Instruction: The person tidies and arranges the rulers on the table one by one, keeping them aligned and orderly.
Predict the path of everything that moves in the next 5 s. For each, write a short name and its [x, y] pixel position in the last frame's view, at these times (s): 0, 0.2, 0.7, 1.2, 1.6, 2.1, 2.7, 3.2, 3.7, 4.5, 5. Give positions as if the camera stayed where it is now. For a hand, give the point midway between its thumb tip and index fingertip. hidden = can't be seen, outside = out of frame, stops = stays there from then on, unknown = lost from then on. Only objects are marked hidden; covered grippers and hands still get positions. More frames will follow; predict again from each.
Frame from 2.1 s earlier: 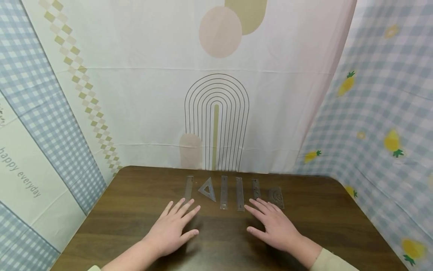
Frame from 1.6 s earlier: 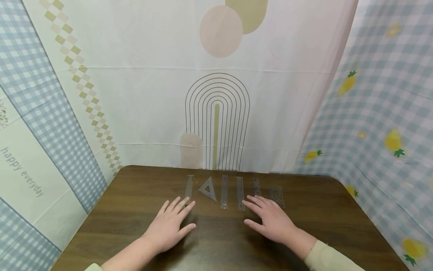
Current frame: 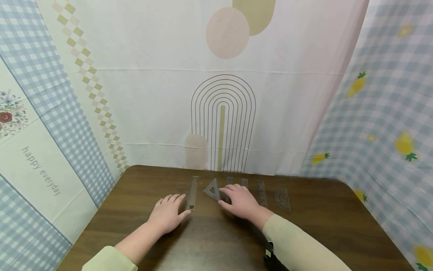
right hand: [221, 195] [217, 194] [206, 185] [201, 181] [198, 181] [197, 180] [197, 179] [197, 180] [198, 176] [196, 173] [200, 174]

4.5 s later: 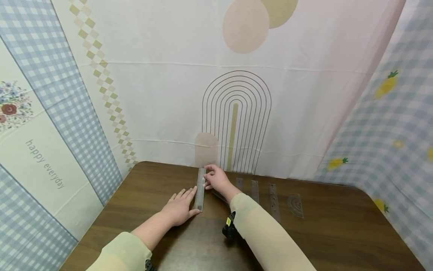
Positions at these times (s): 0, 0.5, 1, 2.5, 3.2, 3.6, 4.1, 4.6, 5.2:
clear ruler with dark square label: [200, 189] [203, 193] [207, 198] [211, 220] [210, 226] [209, 227] [207, 229] [205, 232] [205, 233]
left hand: [200, 198] [203, 201] [207, 205] unknown
right hand: [206, 171] [209, 173] [214, 177] [217, 197] [215, 204] [213, 206] [211, 209] [210, 212] [210, 212]

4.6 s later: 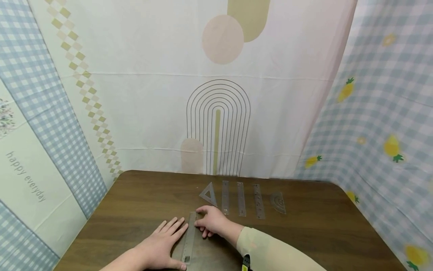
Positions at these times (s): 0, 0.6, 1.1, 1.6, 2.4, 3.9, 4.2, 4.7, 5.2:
right hand: [196, 218] [196, 219] [196, 218] [196, 219] [199, 216] [218, 201] [222, 198] [228, 192] [230, 188]

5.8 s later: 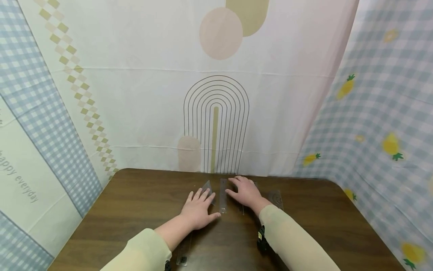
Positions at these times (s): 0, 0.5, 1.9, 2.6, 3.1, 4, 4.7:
right hand: [228, 185] [227, 182] [226, 183] [227, 181] [226, 176] stops

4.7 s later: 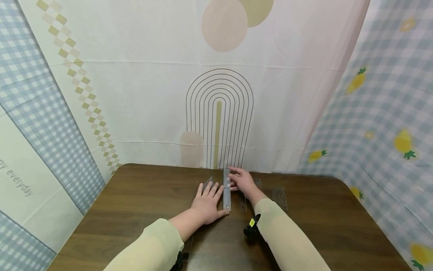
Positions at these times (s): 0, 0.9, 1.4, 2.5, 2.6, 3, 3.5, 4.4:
clear straight plastic ruler: [227, 190] [225, 195] [221, 202] [213, 219] [212, 220] [211, 227] [209, 233] [205, 237]
left hand: [228, 198] [227, 203] [223, 209] [215, 227] unknown
right hand: [230, 171] [229, 175] [226, 180] [217, 196] [217, 197] [215, 203] [212, 209] [209, 214]

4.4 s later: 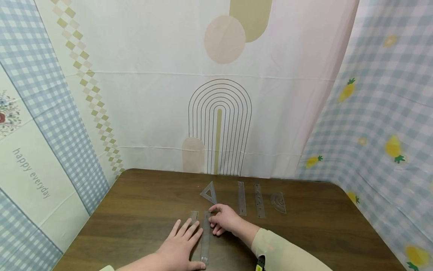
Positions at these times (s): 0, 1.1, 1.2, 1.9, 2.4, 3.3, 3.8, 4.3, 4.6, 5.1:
left hand: [207, 246] [205, 245] [205, 244] [205, 244] [207, 233] unknown
right hand: [209, 216] [209, 217] [209, 217] [209, 217] [211, 216] [222, 216] [232, 212] [240, 205] [244, 200] [247, 195]

